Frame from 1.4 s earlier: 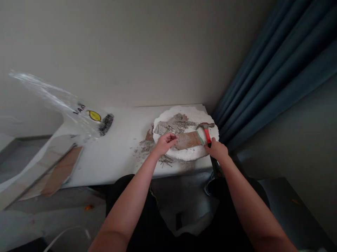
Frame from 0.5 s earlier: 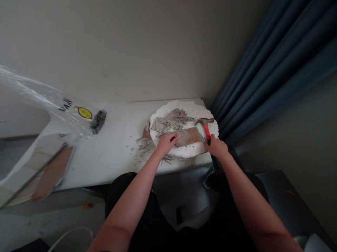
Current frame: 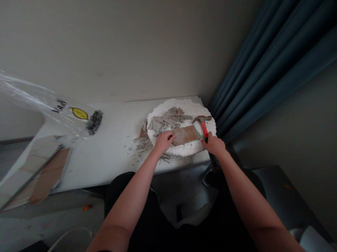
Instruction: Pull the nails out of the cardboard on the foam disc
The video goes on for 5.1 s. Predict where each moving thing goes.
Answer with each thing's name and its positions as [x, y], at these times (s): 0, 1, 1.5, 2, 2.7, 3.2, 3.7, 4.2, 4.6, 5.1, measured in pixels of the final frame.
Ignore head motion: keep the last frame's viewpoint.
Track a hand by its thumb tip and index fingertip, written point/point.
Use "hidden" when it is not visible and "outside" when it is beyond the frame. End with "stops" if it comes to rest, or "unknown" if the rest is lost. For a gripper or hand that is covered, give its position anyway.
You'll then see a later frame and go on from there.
claw hammer with red and black handle: [206, 137] [207, 138] [214, 136] [188, 154] [189, 157] [193, 155] [191, 156] [194, 155] [190, 157] [191, 157]
small metal nail: [175, 135] [174, 135] [175, 134] [176, 133] [175, 135] [176, 134] [175, 134] [170, 130] [158, 131] hidden
left hand: [176, 136]/[174, 140] [176, 136]/[175, 140] [176, 136]/[176, 139] [176, 136]/[175, 140] [177, 136]/[176, 139] [177, 137]/[176, 140] [177, 137]/[175, 138] [170, 135]/[168, 125] [158, 133]/[157, 127] [154, 154]/[154, 154]
right hand: [202, 140]/[208, 137] [206, 145]/[209, 131] [210, 144]/[215, 126] [188, 161]/[187, 143] [191, 163]/[189, 146] [193, 162]/[191, 145] [192, 162]/[190, 146] [193, 162]/[191, 146] [190, 164]/[188, 149] [192, 163]/[189, 147]

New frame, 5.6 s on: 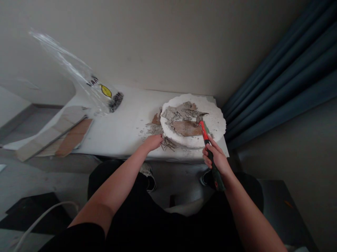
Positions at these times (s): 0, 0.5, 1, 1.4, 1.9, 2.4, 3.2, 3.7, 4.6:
claw hammer with red and black handle: [207, 142] [205, 143] [204, 143] [205, 143] [204, 143] [204, 143] [208, 140] [201, 144] [200, 145]
small metal nail: hidden [157, 128] [186, 125] stops
left hand: [160, 144]/[161, 145] [157, 134]/[158, 133] [187, 127]/[187, 128] [188, 125]/[187, 126] [187, 127]/[188, 127] [188, 126]/[188, 127] [188, 128]/[187, 123] stops
right hand: [206, 144]/[207, 134] [204, 145]/[204, 135] [203, 146]/[202, 136] [204, 145]/[203, 136] [204, 145]/[204, 135] [204, 145]/[203, 135] [207, 146]/[208, 132] [204, 148]/[202, 136] [202, 150]/[201, 138]

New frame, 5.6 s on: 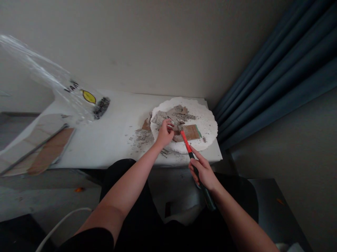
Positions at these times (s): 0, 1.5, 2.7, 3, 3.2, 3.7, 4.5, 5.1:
claw hammer with red and black handle: [191, 154] [205, 148] [205, 147] [205, 147] [203, 149] [196, 152] [197, 152] [194, 153]
small metal nail: hidden [171, 126] [181, 128] stops
left hand: [172, 131]/[172, 121] [171, 130]/[173, 126] [180, 131]/[181, 130] [181, 131]/[182, 130] [181, 133]/[181, 127] stops
right hand: [191, 159]/[190, 146] [204, 151]/[205, 139] [204, 150]/[205, 139] [203, 151]/[205, 139] [203, 155]/[203, 139] [197, 157]/[196, 142] [198, 156]/[196, 142] [195, 158]/[193, 144]

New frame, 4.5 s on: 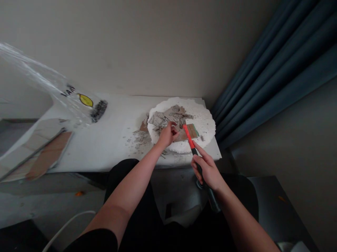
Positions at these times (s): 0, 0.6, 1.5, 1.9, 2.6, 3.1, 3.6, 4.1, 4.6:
claw hammer with red and black handle: [193, 150] [191, 151] [190, 152] [197, 148] [203, 145] [203, 146] [203, 145] [203, 145] [195, 150]
small metal nail: [178, 131] [177, 130] [151, 126] hidden hidden hidden hidden hidden hidden
small metal nail: hidden hidden hidden hidden hidden [164, 126] [179, 129] stops
left hand: [179, 134]/[176, 126] [178, 134]/[176, 127] [151, 128]/[150, 126] [152, 145]/[149, 145] [158, 149]/[155, 147] [163, 128]/[163, 126] [178, 132]/[178, 131] [179, 132]/[179, 131] [179, 133]/[177, 126]
right hand: [194, 155]/[193, 141] [191, 157]/[190, 143] [190, 158]/[189, 144] [197, 153]/[197, 139] [203, 149]/[203, 137] [202, 149]/[202, 137] [202, 149]/[203, 137] [202, 148]/[203, 137] [197, 155]/[195, 139]

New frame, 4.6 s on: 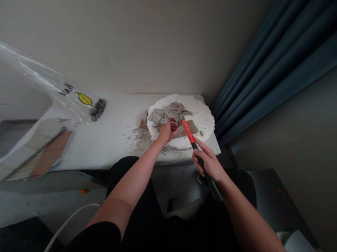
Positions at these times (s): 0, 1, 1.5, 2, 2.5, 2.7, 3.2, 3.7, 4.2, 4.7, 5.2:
small metal nail: [178, 127] [179, 126] [178, 127] [178, 127] [178, 127] [173, 123] [147, 119] hidden hidden hidden hidden
small metal nail: hidden hidden hidden hidden hidden hidden hidden hidden [157, 125] [183, 127] [180, 124]
left hand: [178, 129]/[176, 122] [178, 130]/[176, 122] [178, 130]/[176, 122] [179, 130]/[176, 120] [178, 131]/[176, 120] [171, 127]/[170, 117] [147, 122]/[145, 116] [156, 140]/[152, 137] [154, 127]/[154, 126] [183, 129]/[184, 129] [180, 126]/[180, 124]

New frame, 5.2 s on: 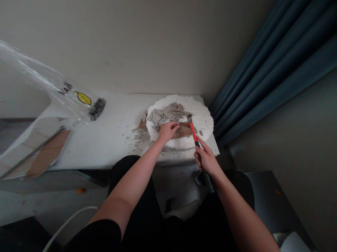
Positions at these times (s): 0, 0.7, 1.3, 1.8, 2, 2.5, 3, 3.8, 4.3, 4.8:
claw hammer with red and black handle: [196, 143] [197, 143] [192, 144] [193, 142] [192, 144] [191, 146] [191, 147] [200, 143] stops
small metal nail: [180, 125] [180, 126] [177, 128] [179, 128] [180, 127] [179, 127] [159, 119] hidden hidden hidden
small metal nail: hidden hidden hidden hidden hidden hidden hidden hidden [143, 127] [180, 127]
left hand: [179, 127]/[180, 125] [179, 128]/[180, 125] [180, 129]/[177, 121] [180, 130]/[177, 121] [180, 130]/[177, 121] [178, 131]/[176, 119] [160, 124]/[158, 115] [156, 147]/[152, 141] [141, 130]/[142, 127] [180, 128]/[180, 129]
right hand: [195, 146]/[197, 136] [196, 147]/[198, 135] [193, 149]/[193, 135] [193, 149]/[193, 134] [193, 149]/[192, 135] [191, 150]/[190, 137] [190, 151]/[190, 138] [198, 146]/[199, 135] stops

